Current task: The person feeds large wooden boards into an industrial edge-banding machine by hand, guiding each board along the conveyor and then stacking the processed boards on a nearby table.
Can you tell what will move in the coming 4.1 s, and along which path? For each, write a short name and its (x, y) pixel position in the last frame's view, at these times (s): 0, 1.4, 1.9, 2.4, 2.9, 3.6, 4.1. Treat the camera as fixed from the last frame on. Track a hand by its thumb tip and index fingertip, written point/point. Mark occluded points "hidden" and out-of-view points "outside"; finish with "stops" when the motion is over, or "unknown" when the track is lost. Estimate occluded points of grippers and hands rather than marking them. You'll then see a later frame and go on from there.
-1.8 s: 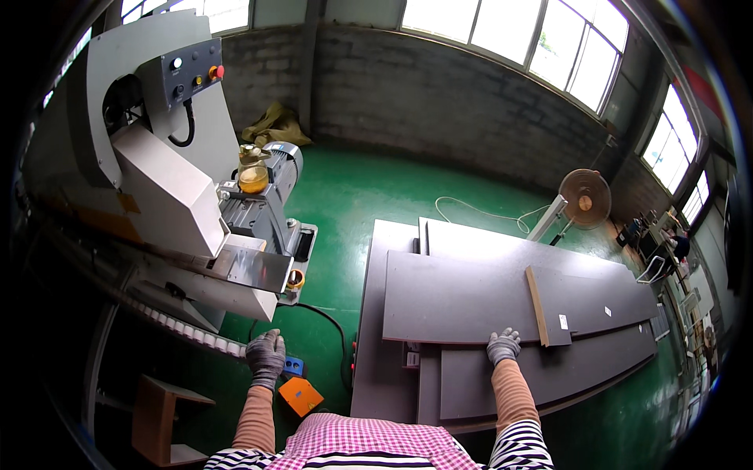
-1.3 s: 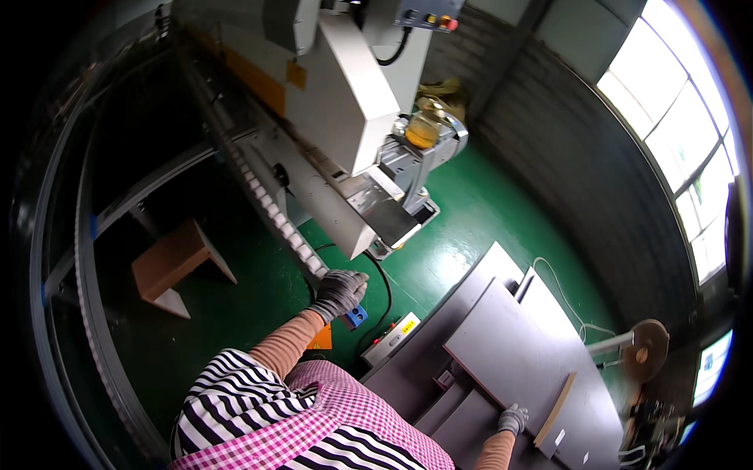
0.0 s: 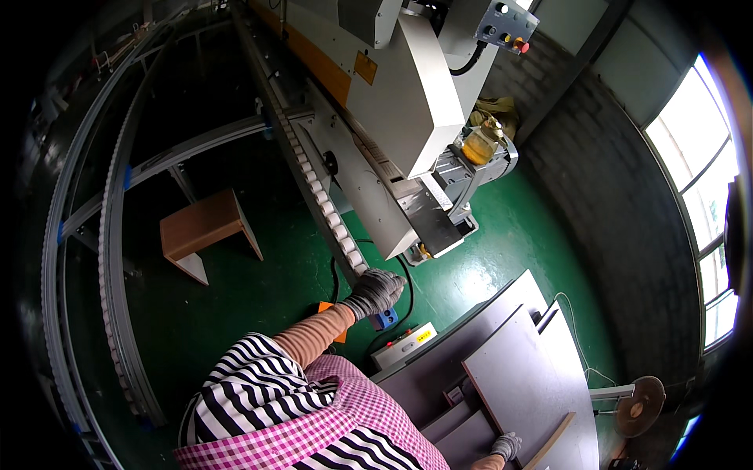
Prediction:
right hand: (514, 432)/(516, 442) (512, 433)/(517, 442) (512, 434)/(516, 443) (512, 434)/(516, 442) (511, 435)/(514, 444) (507, 425)/(510, 433) (494, 382)/(512, 389)

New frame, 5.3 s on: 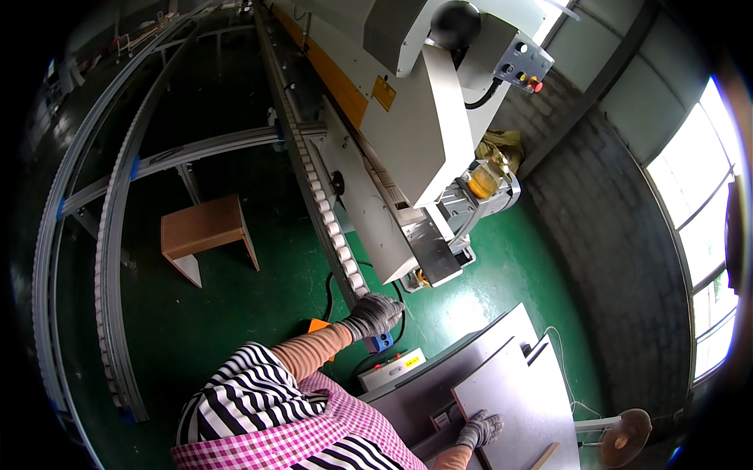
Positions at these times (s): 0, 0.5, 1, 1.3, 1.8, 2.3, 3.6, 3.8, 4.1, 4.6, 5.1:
small dark notched board with white label: hidden hidden hidden hidden hidden (343, 133) (455, 319) (513, 399) outside outside outside
left hand: (399, 315)/(399, 308) (398, 314)/(399, 305) (396, 315)/(400, 301) (392, 310)/(401, 298) (392, 313)/(400, 291) (387, 241)/(368, 234) (423, 335)/(424, 326) (448, 404)/(450, 395) (442, 463)/(446, 459) (404, 420)/(406, 416) (390, 415)/(392, 412)

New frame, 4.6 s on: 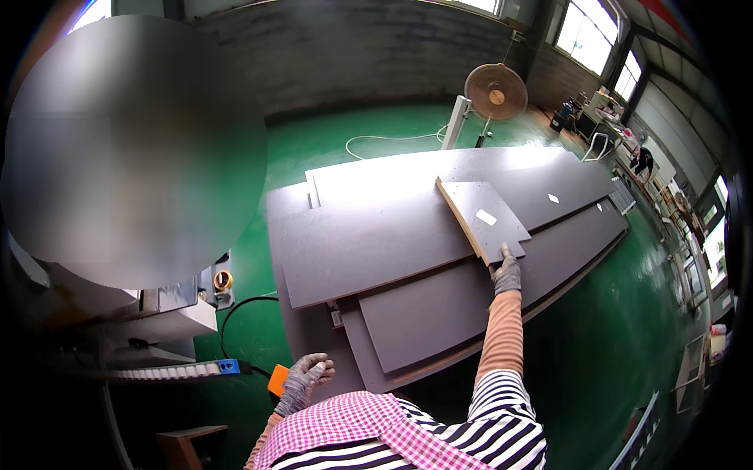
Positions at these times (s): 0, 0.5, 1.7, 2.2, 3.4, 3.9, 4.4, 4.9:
small dark notched board with white label: (482, 219) (474, 205) (477, 212) (477, 212) (477, 212) (477, 212) hidden hidden
small dark notched board with white label: hidden hidden hidden (87, 340) (144, 311) (295, 275) (494, 233) (488, 211)
left hand: (322, 363)/(323, 356) (315, 374)/(318, 368) (275, 367)/(277, 360) (139, 355)/(143, 349) (181, 324)/(174, 323) (323, 339)/(315, 318) (339, 375)/(345, 365) (304, 381)/(311, 372)
right hand: (504, 244)/(503, 246) (468, 238)/(491, 219) (422, 243)/(433, 229) (374, 294)/(375, 280) (366, 316)/(367, 302) (351, 322)/(344, 314) (507, 269)/(508, 265) (508, 237)/(517, 241)

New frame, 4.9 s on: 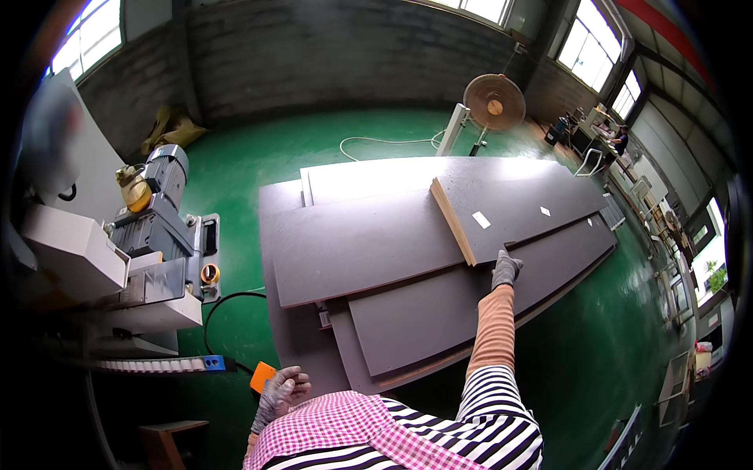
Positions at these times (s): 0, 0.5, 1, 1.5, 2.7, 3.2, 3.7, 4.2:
small dark notched board with white label: (476, 219) (465, 213) (455, 216) stops
small dark notched board with white label: hidden hidden hidden hidden (75, 324) (99, 312) (125, 311) (258, 284)
left hand: (288, 381)/(295, 372) (276, 387)/(283, 377) (270, 380)/(274, 370) (142, 373)/(139, 362) (108, 338)/(113, 338) (114, 322)/(120, 323) (154, 315)/(150, 317) (281, 348)/(277, 332)
right hand: (494, 246)/(503, 249) (460, 246)/(479, 232) (404, 255)/(423, 242) (339, 306)/(350, 285) (365, 308)/(376, 286) (372, 309)/(384, 287) (360, 316)/(357, 307) (306, 336)/(299, 325)

